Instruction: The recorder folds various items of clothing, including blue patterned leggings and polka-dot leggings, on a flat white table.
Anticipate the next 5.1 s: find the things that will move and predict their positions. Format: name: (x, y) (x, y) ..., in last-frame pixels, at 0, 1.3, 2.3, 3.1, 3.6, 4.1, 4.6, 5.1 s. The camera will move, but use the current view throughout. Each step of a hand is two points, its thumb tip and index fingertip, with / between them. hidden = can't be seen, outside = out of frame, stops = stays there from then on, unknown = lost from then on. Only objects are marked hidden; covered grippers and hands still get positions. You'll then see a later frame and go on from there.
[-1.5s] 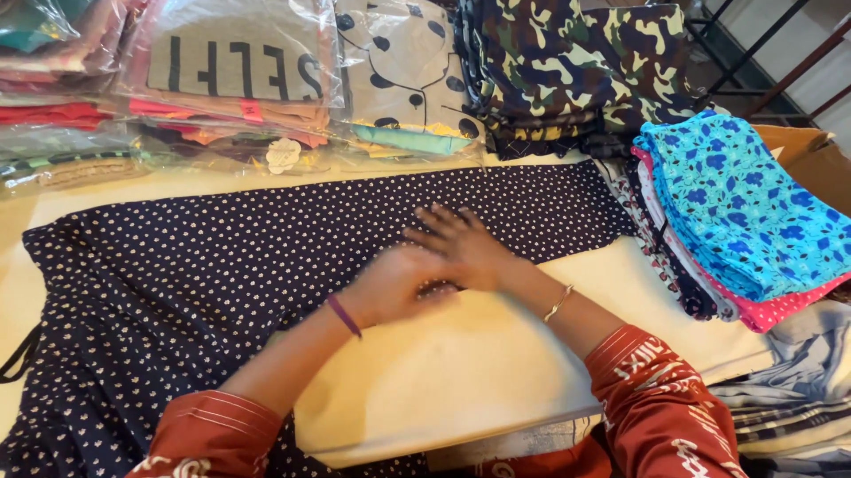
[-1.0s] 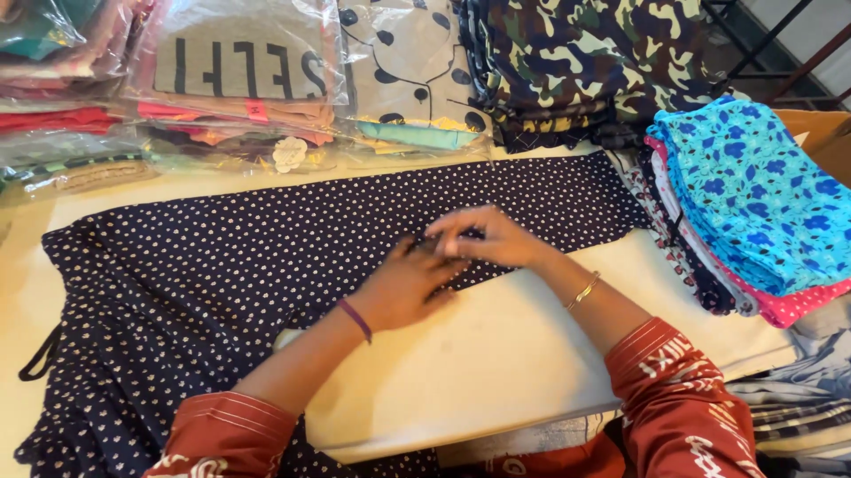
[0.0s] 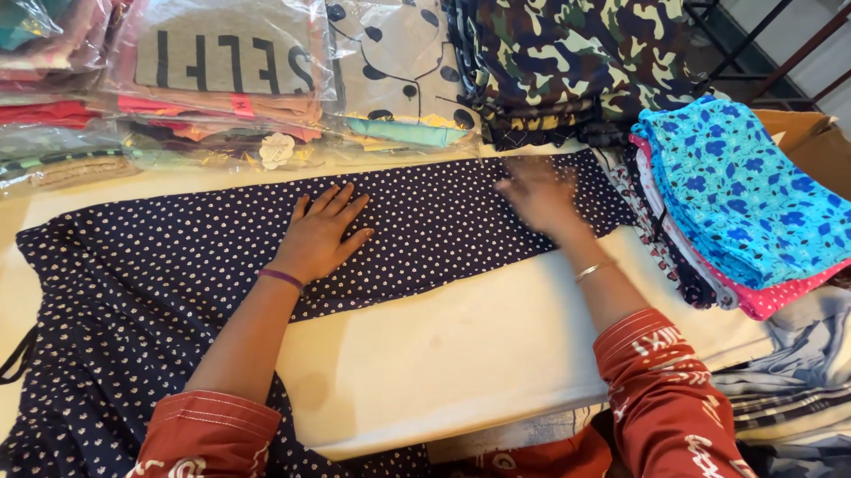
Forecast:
navy polka-dot leggings: (266, 255) (266, 255) (266, 255) (266, 255) (267, 275) (263, 284) (286, 295) (272, 306)
left hand: (368, 233)/(362, 197) (364, 233)/(359, 196) (365, 231)/(360, 196) (283, 282)/(265, 237) outside outside outside outside
right hand: (501, 190)/(509, 165) (477, 196)/(477, 165) (539, 177)/(552, 153) (463, 234)/(456, 195) (463, 410)/(460, 400) outside/(401, 458) (509, 333)/(503, 323) (374, 407)/(370, 397)

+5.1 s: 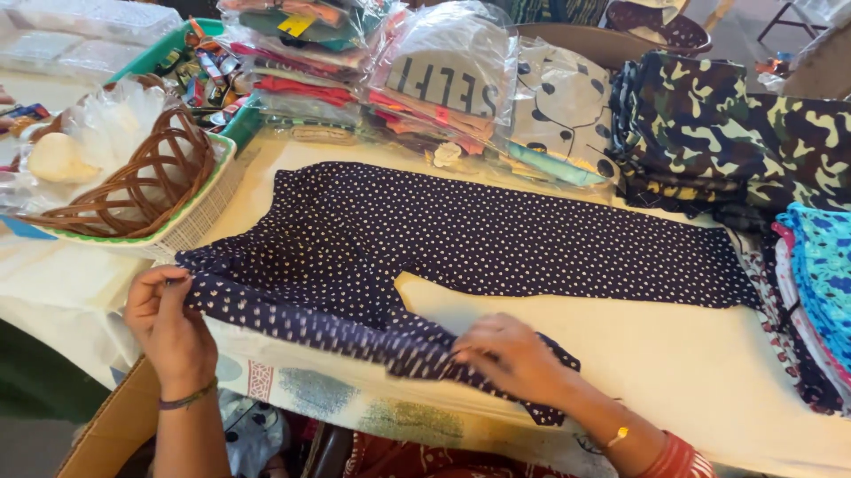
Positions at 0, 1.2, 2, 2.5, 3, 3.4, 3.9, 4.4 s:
navy polka-dot leggings: (425, 246) (479, 239) (472, 237) (457, 244) (460, 242) (453, 247) (438, 245) (432, 244)
left hand: (187, 278)/(179, 273) (442, 282)/(450, 254) (386, 288)/(395, 277) (430, 192)/(433, 186) (429, 195)/(426, 177) (410, 185)/(417, 173) (407, 177)/(405, 171) (403, 189)/(400, 180)
right hand: (465, 358)/(462, 352) (662, 278)/(681, 243) (723, 294)/(714, 286) (659, 268)/(672, 250) (665, 255)/(670, 244) (634, 238)/(629, 221) (691, 245)/(692, 241) (673, 241)/(674, 231)

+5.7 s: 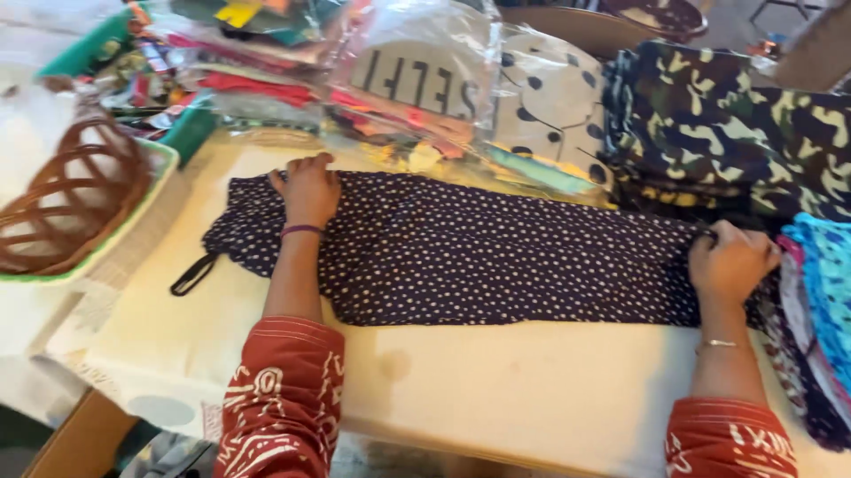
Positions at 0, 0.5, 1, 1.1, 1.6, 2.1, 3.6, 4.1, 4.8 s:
navy polka-dot leggings: (459, 255) (467, 254) (483, 239) (480, 254) (480, 219) (472, 265) (431, 259) (417, 269) (410, 265)
left hand: (334, 178)/(332, 164) (294, 174)/(298, 163) (288, 178)/(282, 158) (263, 180)/(262, 161) (216, 137)/(214, 125) (213, 297)/(238, 283) (438, 166)/(453, 175) (425, 222)/(408, 164) (386, 257)/(378, 205)
right hand: (711, 244)/(711, 243) (705, 239)/(713, 239) (809, 263)/(812, 258) outside/(848, 272) (825, 257)/(818, 223) (789, 274)/(793, 245) (573, 214)/(624, 119) (543, 294)/(539, 254) (542, 285)/(558, 241)

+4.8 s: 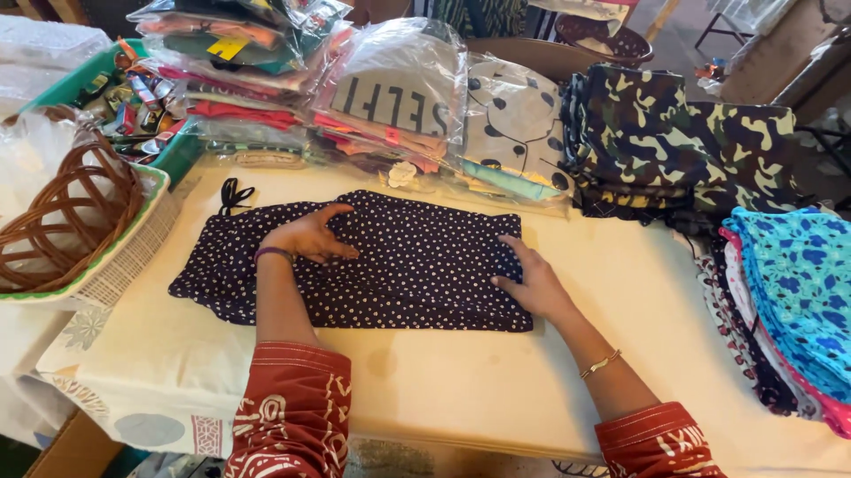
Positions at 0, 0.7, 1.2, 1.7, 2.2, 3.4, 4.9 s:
navy polka-dot leggings: (379, 266) (498, 279) (430, 276) (408, 264) (403, 269) (404, 263) (403, 320)
left hand: (355, 256)/(348, 211) (436, 234)/(430, 197) (403, 218)/(394, 182) (357, 212)/(337, 167) (348, 237)/(323, 231) (406, 257)/(397, 223) (359, 305)/(323, 250)
right hand: (497, 276)/(509, 235) (655, 249)/(657, 205) (482, 239)/(500, 173) (425, 313)/(422, 266) (421, 323)/(431, 257) (411, 335)/(403, 292) (451, 317)/(455, 283)

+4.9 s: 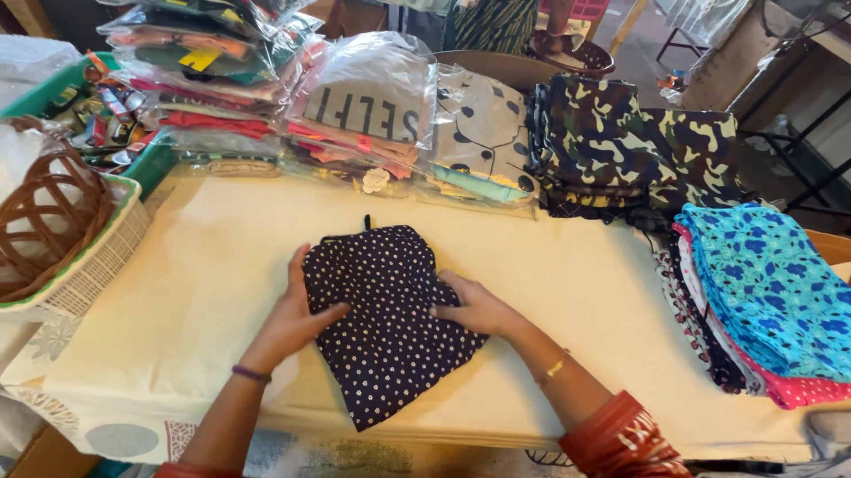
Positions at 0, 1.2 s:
navy polka-dot leggings: (388, 319) (498, 273)
left hand: (346, 305)/(309, 254) (444, 264)/(450, 235)
right hand: (434, 313)/(437, 282) (479, 345)/(475, 280)

